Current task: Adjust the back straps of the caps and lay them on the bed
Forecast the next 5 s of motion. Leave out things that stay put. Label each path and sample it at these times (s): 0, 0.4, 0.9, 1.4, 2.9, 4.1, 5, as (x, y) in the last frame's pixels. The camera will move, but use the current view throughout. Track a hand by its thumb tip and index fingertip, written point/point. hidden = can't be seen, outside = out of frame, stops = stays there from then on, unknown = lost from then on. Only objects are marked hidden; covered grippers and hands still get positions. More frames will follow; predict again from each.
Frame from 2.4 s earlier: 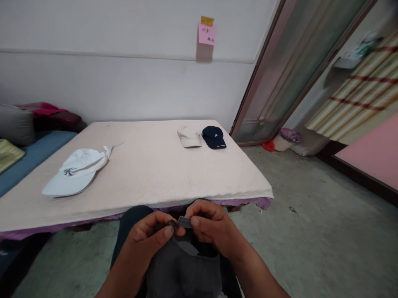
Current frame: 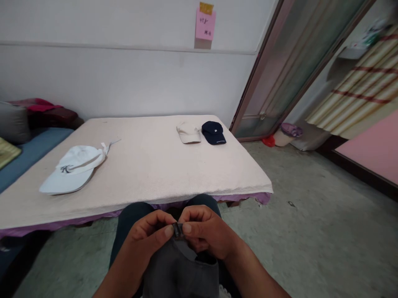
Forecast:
left hand: (176, 224)/(173, 225) (178, 226)/(169, 229) (176, 232)/(173, 233) (176, 230)/(167, 237) (179, 235)/(177, 236) (182, 236)/(177, 238) (184, 236)/(179, 238)
right hand: (183, 227)/(185, 230) (181, 230)/(184, 234) (180, 228)/(185, 233) (175, 243)/(176, 229) (197, 223)/(192, 223) (187, 237)/(181, 232) (185, 239)/(185, 235)

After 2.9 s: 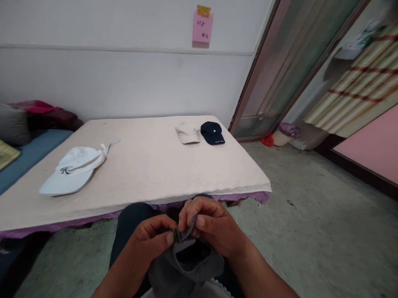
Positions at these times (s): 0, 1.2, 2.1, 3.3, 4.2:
dark gray baseball cap: (185, 267) (183, 267) (182, 262) (182, 262) (183, 258)
left hand: (178, 233)/(176, 233) (181, 233)/(176, 236) (183, 234)/(179, 236) (183, 226)/(175, 230) (181, 227)/(179, 225)
right hand: (195, 220)/(191, 220) (186, 234)/(180, 229) (184, 236)/(184, 233) (186, 226)/(181, 225) (185, 221)/(187, 213)

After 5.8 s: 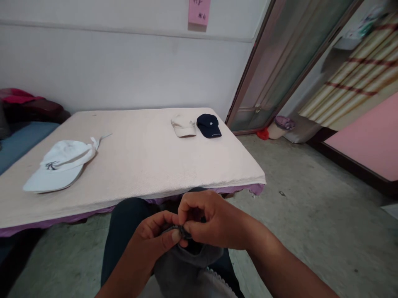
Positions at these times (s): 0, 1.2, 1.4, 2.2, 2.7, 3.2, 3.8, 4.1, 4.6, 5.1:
dark gray baseball cap: (183, 261) (181, 255) (181, 254) (179, 248) (180, 249) (181, 251) (180, 281) (181, 286) (169, 259) (158, 211)
left hand: (185, 230)/(183, 226) (184, 226)/(173, 226) (184, 224)/(175, 225) (179, 221)/(181, 222) (181, 223)/(179, 228) (181, 224)/(175, 230) (176, 248)/(172, 242) (174, 239)/(172, 232) (164, 215)/(163, 209) (158, 184)/(161, 175)
right hand: (190, 229)/(183, 227) (187, 226)/(181, 223) (186, 225)/(181, 223) (186, 221)/(184, 220) (183, 222)/(182, 220) (180, 224)/(181, 220) (177, 236)/(178, 230) (174, 231)/(177, 221) (160, 208)/(165, 204) (156, 179)/(156, 179)

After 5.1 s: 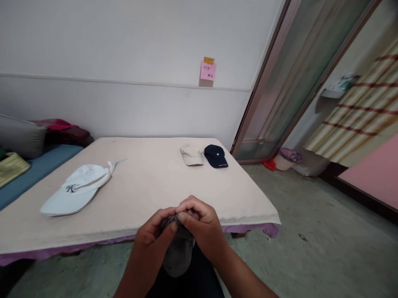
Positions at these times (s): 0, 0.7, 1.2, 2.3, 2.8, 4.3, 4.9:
dark gray baseball cap: (178, 248) (180, 254) (204, 287) outside outside outside outside
left hand: (179, 219)/(179, 209) (180, 231)/(179, 230) (199, 245)/(201, 246) (204, 281)/(201, 277) (208, 277)/(203, 273) (210, 274)/(206, 272) (208, 269)/(204, 268)
right hand: (178, 214)/(177, 213) (188, 229)/(185, 225) (217, 250)/(214, 249) (205, 281)/(212, 283) (211, 279)/(216, 280) (217, 275)/(217, 283) (216, 272)/(214, 272)

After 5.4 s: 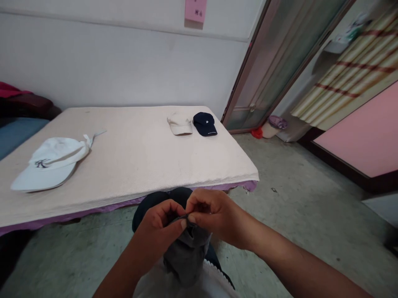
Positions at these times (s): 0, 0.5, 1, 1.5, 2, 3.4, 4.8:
left hand: (188, 218)/(185, 216) (189, 219)/(178, 219) (187, 220)/(185, 223) (185, 218)/(181, 222) (183, 220)/(175, 224) (182, 214)/(178, 218) (186, 217)/(178, 219)
right hand: (193, 218)/(191, 217) (193, 218)/(189, 216) (191, 218)/(187, 217) (190, 217)/(185, 215) (187, 223)/(181, 217) (182, 220)/(177, 211) (189, 207)/(183, 208)

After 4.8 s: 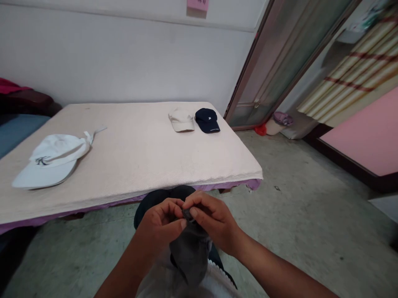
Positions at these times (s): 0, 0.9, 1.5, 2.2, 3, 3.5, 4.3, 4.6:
dark gray baseball cap: (189, 250) (189, 253) (190, 257) (183, 250) (189, 264) (188, 260) (185, 259) (183, 250)
left hand: (188, 220)/(180, 221) (184, 219)/(177, 222) (180, 227)/(176, 227) (174, 208)/(172, 218) (177, 219)/(176, 220) (175, 214)/(173, 222) (166, 222)/(171, 224) (152, 211)/(152, 210)
right hand: (191, 209)/(185, 210) (191, 224)/(179, 216) (190, 226)/(185, 225) (185, 220)/(181, 208) (182, 239)/(178, 218) (180, 235)/(176, 216) (196, 217)/(194, 209) (201, 198)/(194, 193)

